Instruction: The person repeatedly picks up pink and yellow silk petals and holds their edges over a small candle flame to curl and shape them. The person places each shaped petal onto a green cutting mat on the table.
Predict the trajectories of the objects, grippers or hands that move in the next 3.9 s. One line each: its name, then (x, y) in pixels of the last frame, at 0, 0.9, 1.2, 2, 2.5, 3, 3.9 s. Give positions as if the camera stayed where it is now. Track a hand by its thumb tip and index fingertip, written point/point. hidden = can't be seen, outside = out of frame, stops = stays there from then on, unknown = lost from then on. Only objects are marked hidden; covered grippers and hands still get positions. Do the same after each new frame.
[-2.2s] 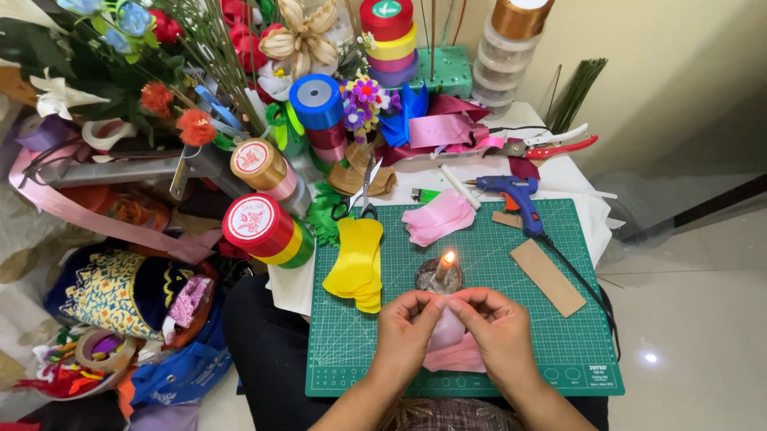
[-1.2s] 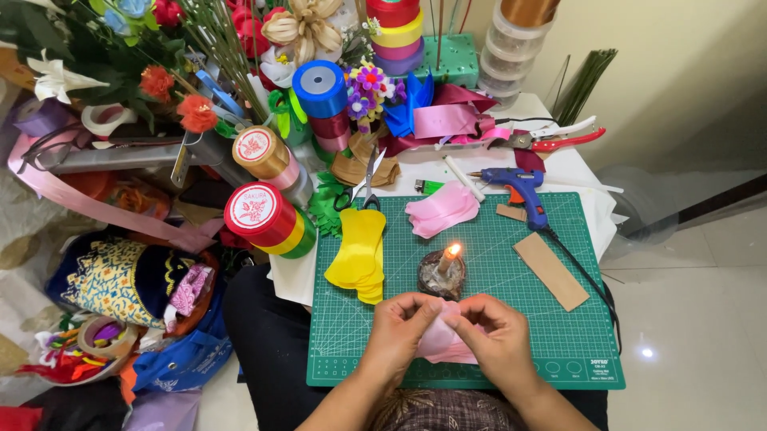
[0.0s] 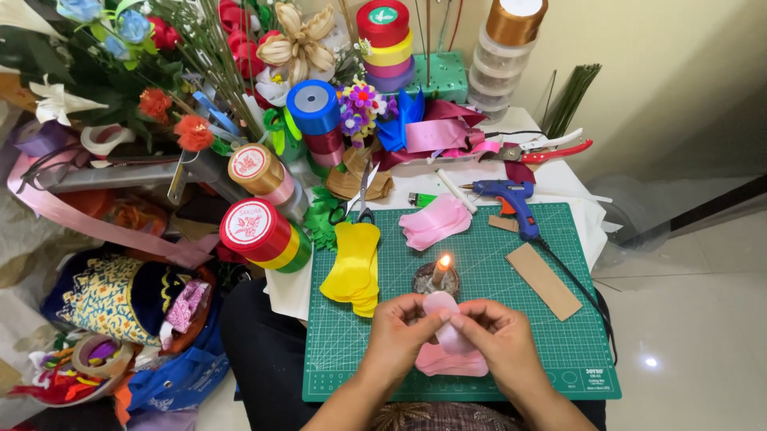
pink silk petal: (445, 318) (441, 296) (440, 295) (450, 296) (459, 293) (465, 289) (450, 303)
left hand: (449, 312)/(447, 309) (435, 292)/(434, 287) (434, 289)/(433, 286) (446, 292)/(445, 289) (453, 289)/(453, 284) (458, 289)/(458, 285) (439, 293)/(442, 289)
right hand: (456, 318)/(454, 314) (445, 283)/(444, 284) (445, 281)/(444, 283) (457, 283)/(457, 283) (466, 282)/(466, 282) (472, 278)/(472, 278) (457, 294)/(458, 292)

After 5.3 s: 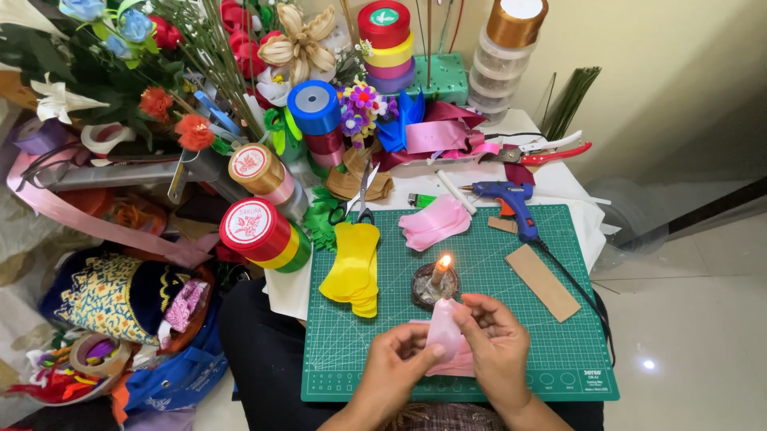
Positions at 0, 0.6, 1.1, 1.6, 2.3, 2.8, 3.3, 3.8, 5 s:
pink silk petal: (443, 330) (417, 223) (440, 220) stops
pink silk petal: hidden (444, 340) (444, 340) (446, 343) (457, 353) (437, 339) (435, 311) (438, 298) (456, 301)
left hand: (446, 350)/(445, 331) (402, 226)/(404, 230) (430, 228)/(421, 231) (381, 258)/(383, 246) (435, 342)/(445, 322) (439, 346)/(404, 277) (426, 303)/(423, 304) (429, 291)/(426, 304) (448, 291)/(447, 305)
right hand: (458, 316)/(464, 299) (480, 348)/(481, 331) (491, 337)/(491, 323) (475, 326)/(476, 327) (467, 407)/(461, 388) (442, 336)/(439, 336) (440, 300)/(439, 298) (443, 285)/(442, 291) (461, 290)/(460, 292)

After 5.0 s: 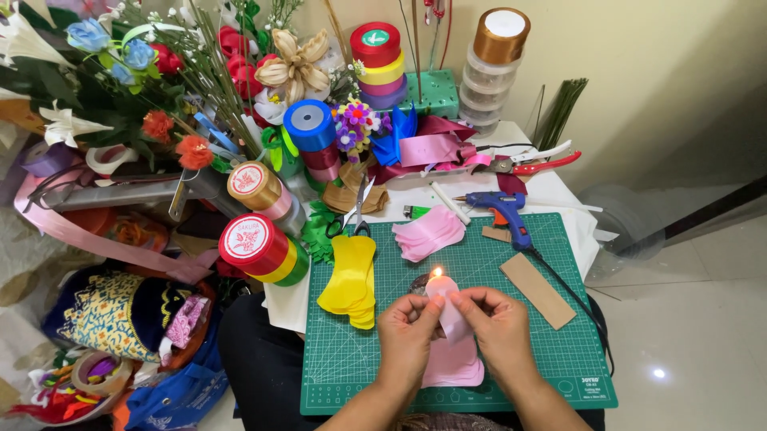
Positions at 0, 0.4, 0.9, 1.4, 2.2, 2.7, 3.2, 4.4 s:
pink silk petal: (448, 308) (457, 304) (461, 298) (458, 300) (433, 328) (430, 345) (426, 348) (435, 328)
left hand: (441, 299)/(441, 312) (448, 295)/(449, 300) (449, 296)/(451, 293) (447, 301)/(448, 298) (431, 312)/(433, 317) (425, 317)/(432, 324) (425, 321)/(428, 325) (427, 319)/(425, 321)
right hand: (453, 297)/(453, 300) (460, 294)/(460, 296) (468, 286)/(468, 288) (464, 291)/(464, 291) (439, 315)/(437, 300) (428, 325)/(429, 328) (429, 336)/(439, 308) (437, 317)/(434, 316)

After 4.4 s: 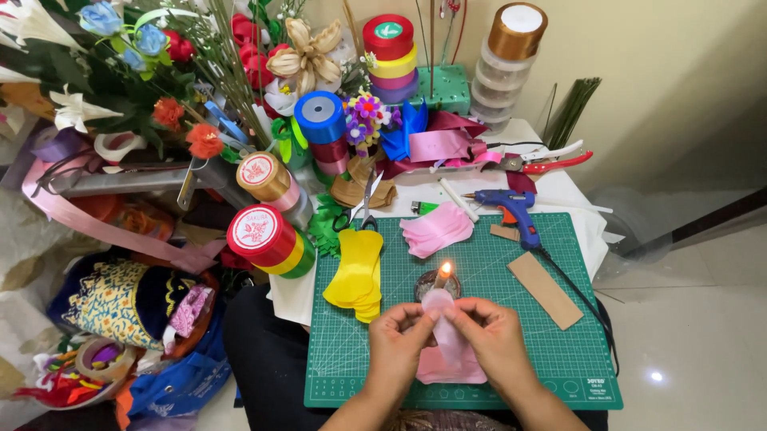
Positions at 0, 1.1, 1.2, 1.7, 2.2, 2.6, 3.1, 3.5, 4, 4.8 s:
pink silk petal: (445, 322) (442, 300) (443, 300) (454, 302) (462, 302) (468, 297) (469, 295) (452, 313) (440, 336) (438, 336)
left hand: (436, 313)/(434, 316) (431, 293)/(434, 304) (433, 293)/(435, 307) (445, 295)/(447, 307) (452, 291)/(454, 304) (458, 288)/(460, 296) (457, 291)/(458, 293) (440, 307)/(439, 310) (437, 314)/(440, 322) (441, 338)/(441, 321)
right hand: (446, 311)/(443, 310) (448, 288)/(445, 294) (450, 290)/(446, 295) (460, 293)/(458, 297) (468, 291)/(466, 297) (472, 286)/(471, 292) (474, 285)/(473, 286) (458, 302)/(456, 306) (442, 315)/(440, 313) (449, 325)/(452, 305)

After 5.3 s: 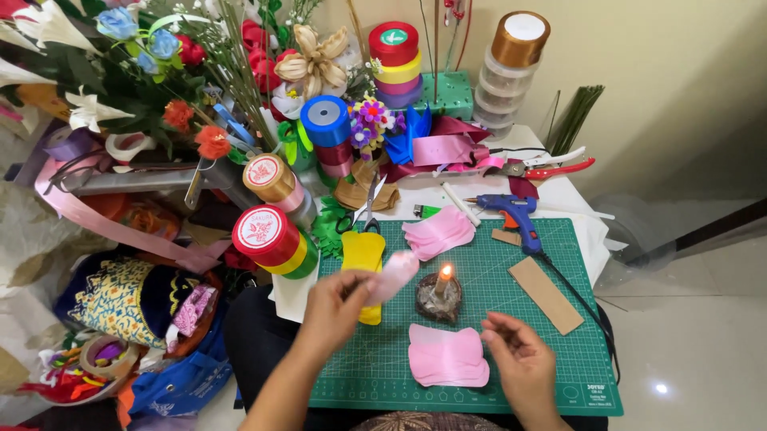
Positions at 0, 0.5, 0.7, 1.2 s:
pink silk petal: (393, 275) (443, 227) stops
left hand: (372, 284)/(379, 278) (413, 224)/(425, 220) (413, 234)/(417, 237) (376, 252)/(382, 242)
right hand: (485, 336)/(490, 315) (506, 342)/(508, 325) (501, 342)/(501, 326) (471, 341)/(483, 331)

